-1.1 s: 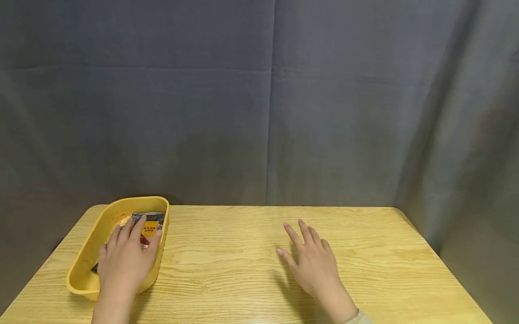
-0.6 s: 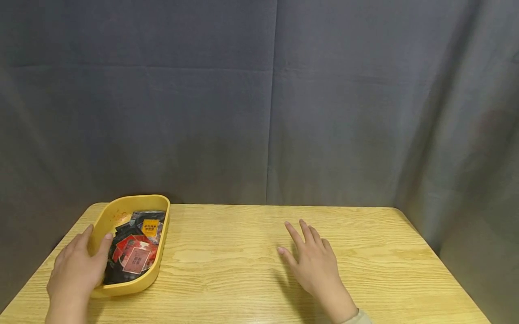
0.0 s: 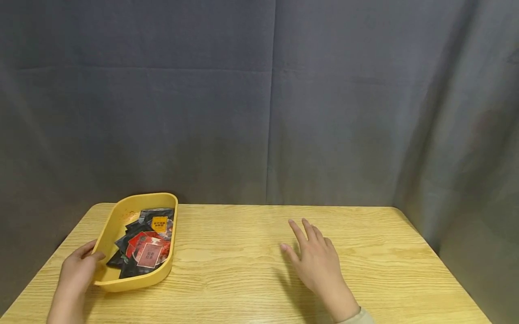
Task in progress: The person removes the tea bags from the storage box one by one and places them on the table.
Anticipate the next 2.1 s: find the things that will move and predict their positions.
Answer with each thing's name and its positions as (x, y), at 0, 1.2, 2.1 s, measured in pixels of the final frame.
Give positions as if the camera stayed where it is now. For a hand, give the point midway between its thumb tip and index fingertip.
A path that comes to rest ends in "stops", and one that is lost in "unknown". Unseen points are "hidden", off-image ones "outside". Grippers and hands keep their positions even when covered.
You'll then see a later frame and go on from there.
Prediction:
right hand: (285, 228) (225, 212) (158, 235)

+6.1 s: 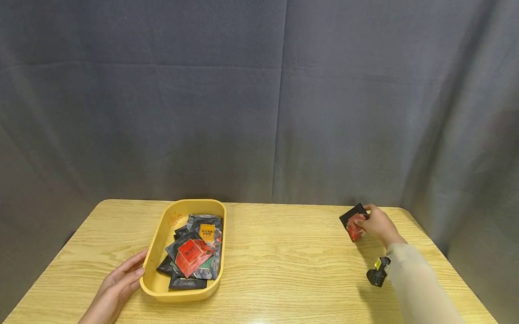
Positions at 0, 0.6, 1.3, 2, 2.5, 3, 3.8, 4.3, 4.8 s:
black tea bag with red label: (190, 254) (190, 254) (190, 254) (190, 254) (190, 254) (190, 254) (186, 255) (182, 256) (180, 262)
right hand: (356, 212) (359, 218) (348, 208) (299, 202) (259, 212) (225, 225) (191, 249) (187, 254) (183, 256)

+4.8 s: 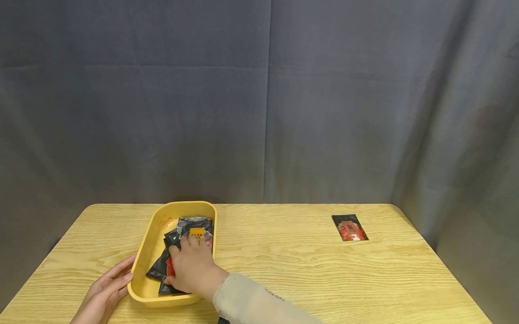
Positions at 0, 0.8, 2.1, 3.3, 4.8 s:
black tea bag with red label: (171, 265) (169, 267) (207, 220) (296, 218) (311, 227)
right hand: (174, 259) (170, 255) (210, 205) (297, 205) (314, 218)

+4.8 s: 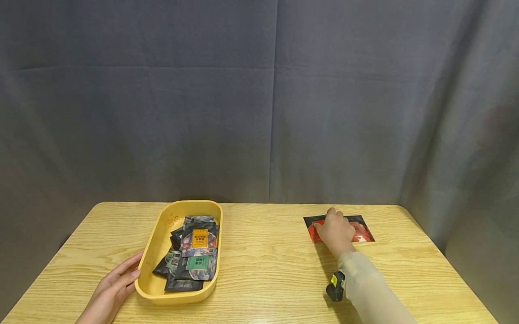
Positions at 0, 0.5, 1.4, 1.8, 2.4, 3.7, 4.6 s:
black tea bag with orange label: (200, 238) (200, 238) (200, 238) (200, 238) (200, 238) (189, 240) (188, 239)
right hand: (319, 219) (311, 211) (254, 208) (233, 213) (203, 231) (191, 243) (191, 232)

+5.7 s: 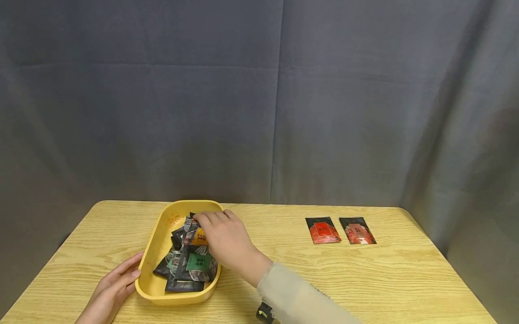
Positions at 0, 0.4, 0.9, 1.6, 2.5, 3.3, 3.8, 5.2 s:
black tea bag with orange label: (195, 217) (218, 211) (257, 213) (279, 222) (283, 228) stops
right hand: (208, 219) (228, 210) (262, 213) (284, 221) (280, 230) (265, 228) (236, 230) (194, 267)

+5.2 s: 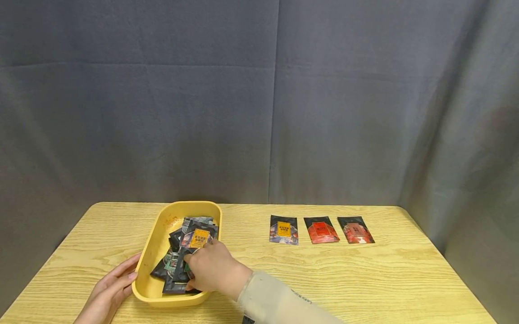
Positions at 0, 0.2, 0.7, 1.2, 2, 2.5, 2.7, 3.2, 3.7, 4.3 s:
black tea bag with green label: (186, 265) (186, 265) (186, 264) (184, 256) (184, 244) (198, 226) (208, 220) (230, 214) (245, 222) (241, 231)
right hand: (192, 269) (192, 269) (195, 267) (195, 257) (193, 244) (210, 226) (219, 218) (240, 212) (250, 221) (247, 229)

